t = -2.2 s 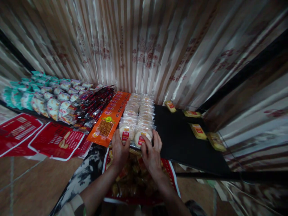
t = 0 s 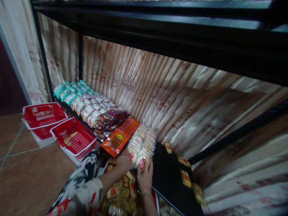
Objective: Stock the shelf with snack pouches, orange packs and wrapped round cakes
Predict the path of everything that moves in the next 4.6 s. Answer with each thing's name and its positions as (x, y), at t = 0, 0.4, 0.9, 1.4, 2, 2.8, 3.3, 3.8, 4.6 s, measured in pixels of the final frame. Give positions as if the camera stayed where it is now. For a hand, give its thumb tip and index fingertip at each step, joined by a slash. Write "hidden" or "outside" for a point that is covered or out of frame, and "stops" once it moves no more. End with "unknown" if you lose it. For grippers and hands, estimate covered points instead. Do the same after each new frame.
row of wrapped round cakes: (148, 148) (148, 149) (147, 148) (149, 151) (150, 150) (149, 151) (149, 151) (149, 153) (151, 160)
left hand: (130, 160)/(128, 150) (130, 160)/(128, 150) (130, 161)/(128, 149) (130, 161)/(128, 149) (130, 160)/(128, 150) (129, 160)/(128, 150) (129, 161)/(128, 149) (129, 159)/(130, 149) (138, 169)/(143, 165)
right hand: (140, 166)/(143, 159) (139, 165)/(142, 160) (139, 166)/(142, 160) (139, 165)/(143, 160) (140, 166)/(143, 160) (140, 166)/(144, 161) (140, 166)/(144, 161) (143, 165)/(147, 160) (143, 169)/(150, 162)

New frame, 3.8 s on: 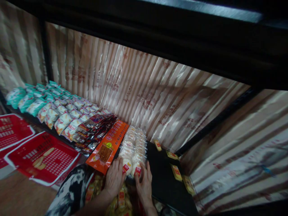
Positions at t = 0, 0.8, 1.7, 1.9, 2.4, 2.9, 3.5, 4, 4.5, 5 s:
row of wrapped round cakes: (140, 152) (142, 157) (142, 155) (143, 154) (143, 156) (142, 159) (139, 153) stops
left hand: (122, 170)/(122, 158) (133, 180)/(137, 175) (136, 181)/(138, 173) (136, 179)/(140, 169) (137, 176)/(140, 167) (134, 173)/(140, 171) (129, 126)/(131, 127) stops
right hand: (137, 173)/(141, 165) (138, 177)/(144, 167) (141, 160)/(142, 150) (138, 159)/(138, 150) (140, 164)/(142, 155) (150, 168)/(152, 159) (146, 131)/(143, 130) (139, 127)/(137, 127) stops

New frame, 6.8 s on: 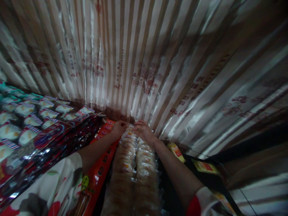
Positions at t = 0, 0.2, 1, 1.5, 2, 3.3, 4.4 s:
row of wrapped round cakes: (125, 165) (125, 166) (124, 170) (123, 176) (121, 177) (121, 180) (120, 182)
left hand: (125, 126)/(126, 126) (123, 129)/(122, 130) (122, 131)/(122, 132) (121, 135)/(123, 137) (121, 143)/(120, 145) (119, 145)/(118, 147) (116, 163)/(114, 164)
right hand: (133, 132)/(133, 131) (132, 131)/(133, 131) (136, 136)/(134, 137) (134, 137)/(134, 139) (135, 139)/(133, 140) (134, 149)/(133, 151) (134, 156)/(132, 156)

